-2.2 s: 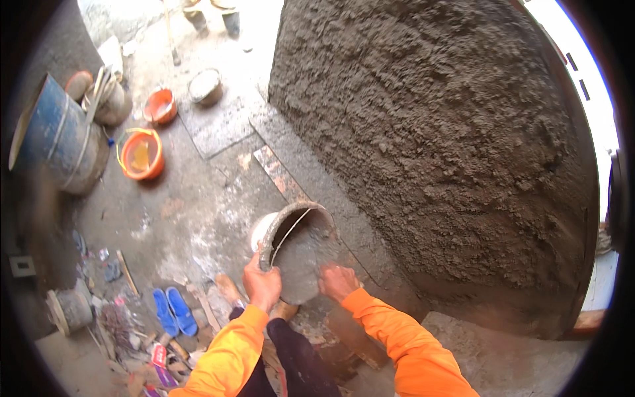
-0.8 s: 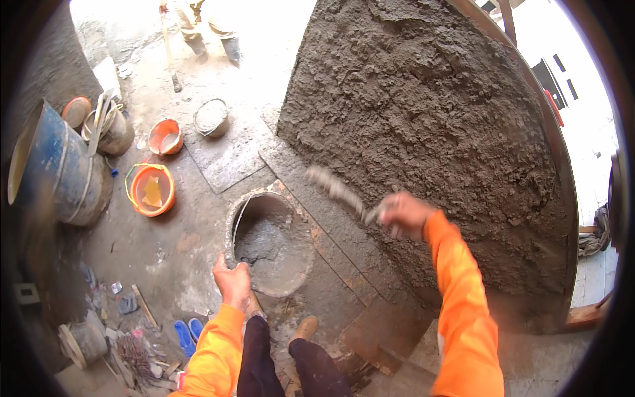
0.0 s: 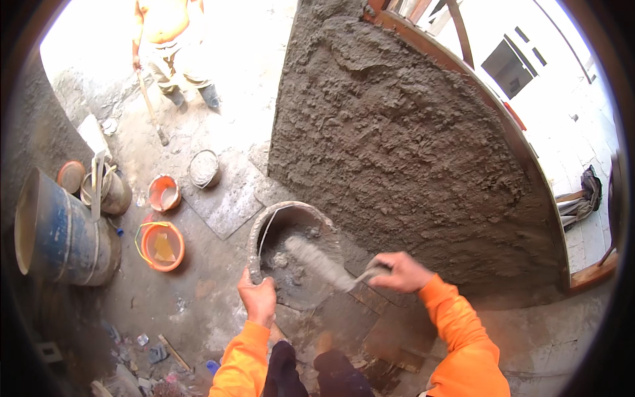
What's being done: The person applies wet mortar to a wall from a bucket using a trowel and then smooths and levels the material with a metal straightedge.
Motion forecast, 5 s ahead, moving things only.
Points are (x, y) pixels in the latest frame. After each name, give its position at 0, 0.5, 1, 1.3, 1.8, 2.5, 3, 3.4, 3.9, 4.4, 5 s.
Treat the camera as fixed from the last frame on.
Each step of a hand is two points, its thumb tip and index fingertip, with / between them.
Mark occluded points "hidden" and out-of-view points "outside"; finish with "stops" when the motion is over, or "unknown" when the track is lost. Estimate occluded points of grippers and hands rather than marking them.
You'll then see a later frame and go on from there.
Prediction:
white mortar-caked bucket: (295, 255) (314, 277) (362, 295) (346, 292) (301, 282) (327, 291) (291, 274) (254, 273) (262, 233) (241, 248) (269, 249)
metal trowel with wooden handle: (335, 272) (372, 277) (367, 316) (365, 298) (378, 132) (345, 284) (308, 287) (346, 175) (297, 250) (278, 237) (297, 255)
left hand: (271, 280)/(266, 263) (297, 299)/(288, 284) (347, 317)/(332, 297) (324, 319)/(314, 306) (280, 309)/(269, 297) (322, 315)/(308, 298) (275, 301)/(263, 293) (243, 293)/(235, 284) (261, 267)/(251, 247) (231, 271)/(219, 270) (262, 281)/(250, 263)
right hand: (373, 280)/(372, 271) (403, 279)/(401, 271) (383, 320)/(383, 312) (388, 309)/(392, 301) (410, 165)/(405, 160) (359, 300)/(361, 292) (329, 302)/(332, 295) (359, 193)/(361, 193) (301, 266)/(302, 258) (305, 241)/(305, 240) (306, 275)/(306, 265)

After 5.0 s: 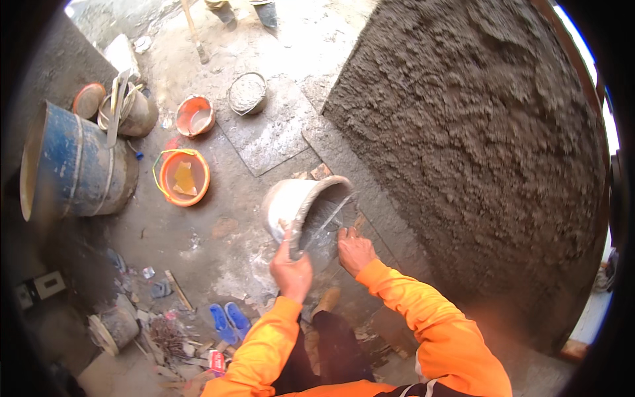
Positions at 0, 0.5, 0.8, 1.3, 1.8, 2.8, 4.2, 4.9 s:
white mortar-caked bucket: (309, 215) (308, 249) (288, 276) (302, 289) (347, 300) (335, 301) (313, 245) (330, 206)
metal trowel with wooden handle: (337, 224) (329, 268) (403, 200) (307, 292) (337, 307) (373, 311) (347, 263) (331, 217)
left hand: (292, 254)/(281, 230) (289, 272)/(275, 264) (269, 295)/(248, 293) (284, 306)/(274, 287) (325, 326)/(328, 314) (327, 315)/(317, 301) (291, 265)/(273, 251) (298, 220)/(294, 197)
right hand: (342, 251)/(344, 239) (358, 286)/(360, 275) (405, 220)/(406, 220) (313, 311)/(313, 303) (337, 315)/(336, 305) (396, 317)/(394, 306) (372, 283)/(368, 276) (341, 248)/(339, 232)

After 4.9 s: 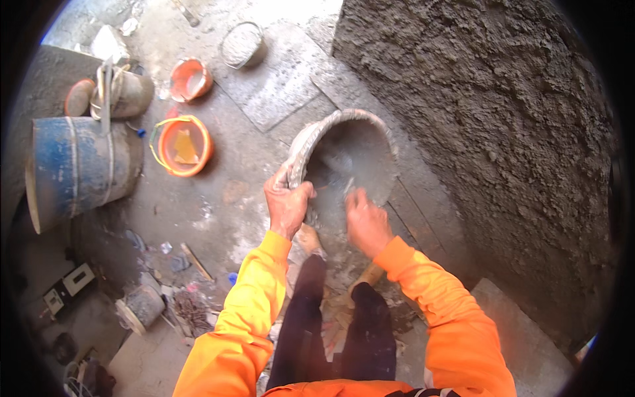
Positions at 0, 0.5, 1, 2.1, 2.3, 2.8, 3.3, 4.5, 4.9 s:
white mortar-caked bucket: (342, 167) (339, 122) (445, 148) (267, 242) (305, 210) (356, 153) (238, 193) (291, 54) (305, 55)
metal trowel with wooden handle: (345, 179) (371, 118) (431, 202) (456, 154) (423, 206) (354, 217) (342, 182) (329, 58) (324, 105)
left hand: (301, 187)/(295, 157) (288, 144)/(285, 97) (394, 218)/(387, 224) (247, 261)/(224, 245) (288, 221)/(264, 200) (314, 172)/(295, 150) (212, 197)/(204, 192) (275, 60)/(267, 40) (288, 72)/(284, 59)
right hand: (359, 219)/(356, 198) (374, 183)/(376, 151) (428, 222)/(421, 206) (478, 180)/(459, 167) (454, 234)/(448, 211) (389, 241)/(369, 231) (381, 192)/(374, 185) (339, 100)/(337, 76) (340, 121)/(335, 114)

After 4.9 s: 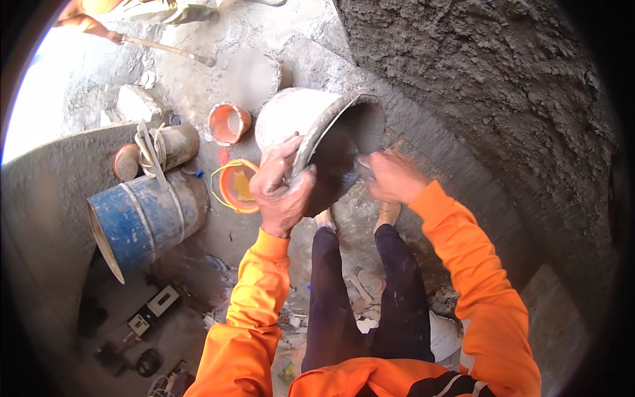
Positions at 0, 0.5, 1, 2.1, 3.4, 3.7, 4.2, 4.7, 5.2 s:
white mortar-caked bucket: (319, 142) (292, 136) (298, 133) (294, 112) stops
metal trowel with wooden handle: (357, 164) (303, 170) (452, 156) (386, 238) (389, 91) (387, 144) (391, 116) (431, 135) (438, 158)
left hand: (308, 168)/(300, 156) (259, 154)/(251, 140) (275, 134)/(274, 133) (280, 210)/(280, 202) (335, 208)/(336, 207) (335, 211)/(336, 210) (337, 215)/(339, 212) (337, 219)/(337, 217) (344, 223)/(344, 221)
right hand: (374, 180)/(370, 169) (338, 206)/(333, 184) (455, 189)/(460, 176) (380, 247)/(389, 246) (400, 119)/(399, 111) (412, 150)/(406, 143) (405, 140)/(400, 130) (430, 160)/(429, 151) (442, 174)/(441, 164)

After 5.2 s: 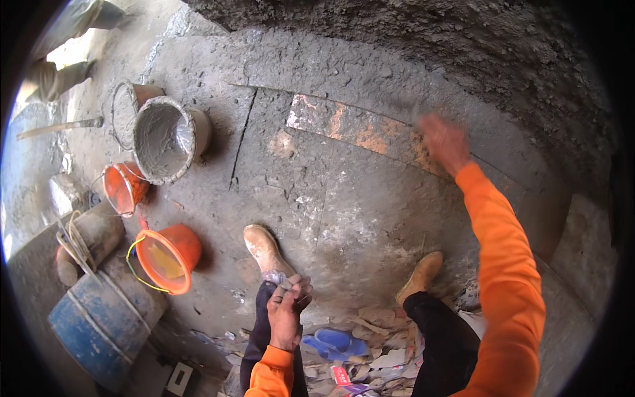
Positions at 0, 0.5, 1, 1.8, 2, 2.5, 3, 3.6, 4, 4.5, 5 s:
metal trowel with wooden handle: (413, 113) (370, 174) (397, 88) (371, 193) (401, 137) (327, 181) (385, 126) (398, 150) (485, 161) (404, 174) (362, 164)
left hand: (295, 286)/(298, 277) (305, 286)/(306, 276) (312, 288)/(313, 278) (301, 288)/(303, 279) (305, 290)/(307, 281) (298, 291)/(301, 282) unknown
right hand: (430, 137)/(423, 122) (397, 174)/(387, 162) (400, 134)/(398, 123) (371, 219)/(381, 201) (379, 183)/(391, 166) (368, 193)/(359, 176) (389, 160)/(388, 139) (417, 180)/(414, 162) (468, 189)/(477, 178) (421, 203)/(426, 182) (393, 190)/(388, 167)

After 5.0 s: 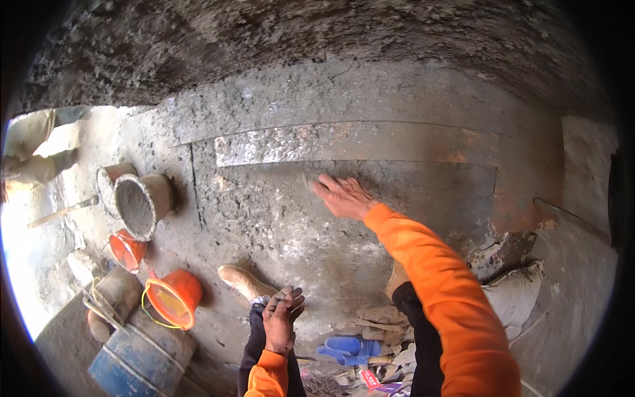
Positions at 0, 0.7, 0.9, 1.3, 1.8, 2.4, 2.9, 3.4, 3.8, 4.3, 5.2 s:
metal trowel with wooden handle: (293, 176) (490, 140) (461, 146) (450, 166) (434, 141) (354, 185) (345, 148) (521, 141) (495, 170) (503, 172) (472, 168)
left hand: (288, 298)/(290, 289) (305, 297)/(308, 292) (323, 305)/(323, 300) (354, 322)/(354, 316) (355, 325)/(353, 320) (337, 345)/(337, 336) (324, 351)/(325, 345) (343, 329)/(341, 325) (369, 319)/(363, 315) (359, 327)/(354, 322) (362, 326)/(358, 321)
right hand: (334, 190)/(321, 169) (468, 175)/(473, 162) (461, 179)/(467, 161) (462, 199)/(464, 177) (436, 176)/(435, 154) (394, 205)/(384, 184) (349, 198)/(347, 181) (507, 162)/(515, 155) (497, 190)/(499, 175) (504, 189)/(506, 178) (477, 184)/(479, 167)

